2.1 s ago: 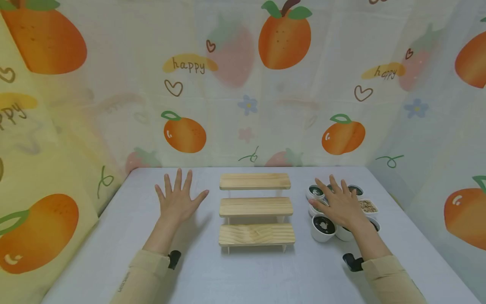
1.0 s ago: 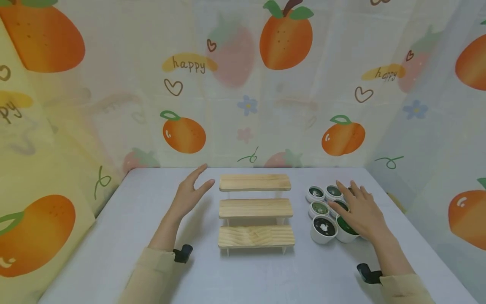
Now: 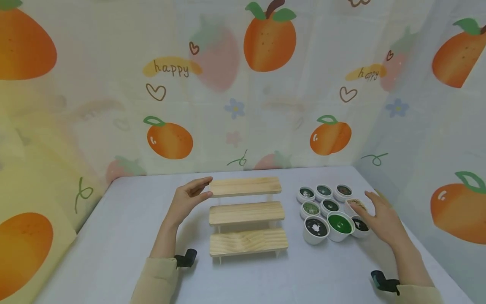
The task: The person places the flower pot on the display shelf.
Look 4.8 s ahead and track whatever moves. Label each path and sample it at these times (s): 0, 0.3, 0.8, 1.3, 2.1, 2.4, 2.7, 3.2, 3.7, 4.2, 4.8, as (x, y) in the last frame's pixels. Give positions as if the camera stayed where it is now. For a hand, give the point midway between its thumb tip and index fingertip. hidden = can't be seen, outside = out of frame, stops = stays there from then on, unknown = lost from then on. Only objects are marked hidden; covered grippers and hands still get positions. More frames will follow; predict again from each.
small white pot with dark filling: (360, 227) (360, 227) (360, 227) (360, 227) (360, 227) (360, 227) (360, 226) (365, 222) (366, 211) (346, 197) (317, 186)
right hand: (353, 198) (361, 203) (363, 213) (359, 220) (354, 224) (354, 223) (354, 223) (360, 220) (361, 210) (341, 196) (314, 184)

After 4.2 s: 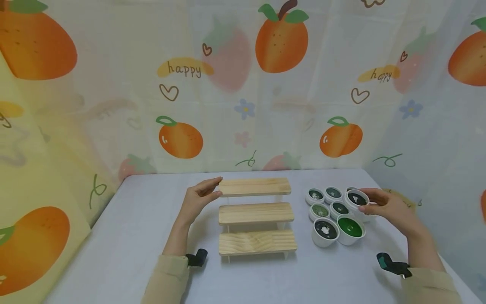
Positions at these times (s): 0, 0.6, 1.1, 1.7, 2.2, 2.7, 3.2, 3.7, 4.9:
small white pot with dark filling: (357, 200) (328, 188) (306, 182) (284, 177) (264, 178) (247, 177) (234, 180) stops
right hand: (352, 199) (324, 186) (302, 180) (280, 176) (260, 176) (243, 175) (230, 177) (228, 177) (236, 175)

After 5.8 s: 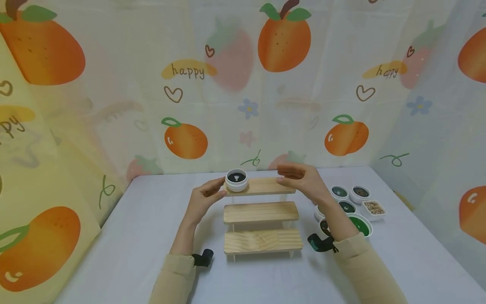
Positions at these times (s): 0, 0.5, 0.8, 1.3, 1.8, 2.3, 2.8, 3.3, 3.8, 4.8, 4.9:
right hand: (273, 173) (297, 175) (309, 179) (326, 186) (345, 192) (350, 203) (354, 209) (353, 216) (353, 221) stops

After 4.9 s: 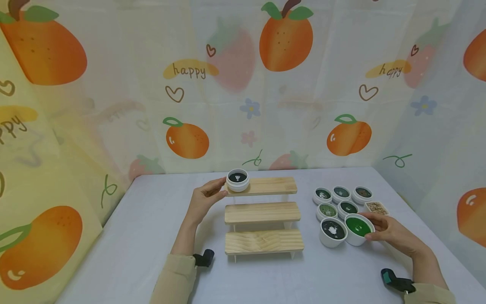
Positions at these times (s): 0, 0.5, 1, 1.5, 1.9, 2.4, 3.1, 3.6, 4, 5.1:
large white pot with bright green filling: (358, 230) (360, 226) (361, 222) (361, 213) (356, 206) (345, 200) (329, 188) (321, 180) (310, 177) (282, 176)
right hand: (355, 223) (356, 221) (358, 215) (359, 208) (354, 200) (342, 193) (326, 183) (317, 175) (307, 173) (278, 169)

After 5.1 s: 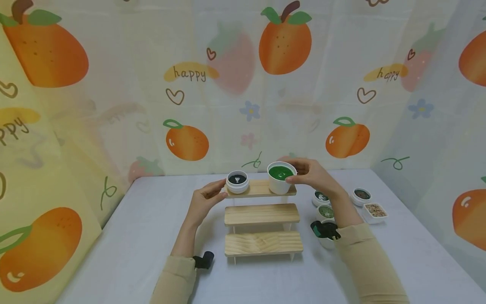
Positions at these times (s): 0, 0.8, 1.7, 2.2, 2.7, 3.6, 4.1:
large white pot with bright green filling: (281, 177) (268, 177) (264, 178) stops
right hand: (277, 171) (266, 170) (260, 171) (261, 171) (262, 171) (276, 168) (286, 171)

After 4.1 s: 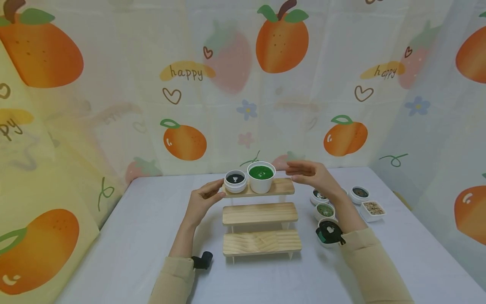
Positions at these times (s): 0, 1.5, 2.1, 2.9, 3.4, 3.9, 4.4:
right hand: (284, 170) (317, 195) (324, 205) (327, 216) (326, 223) (325, 227) (325, 227)

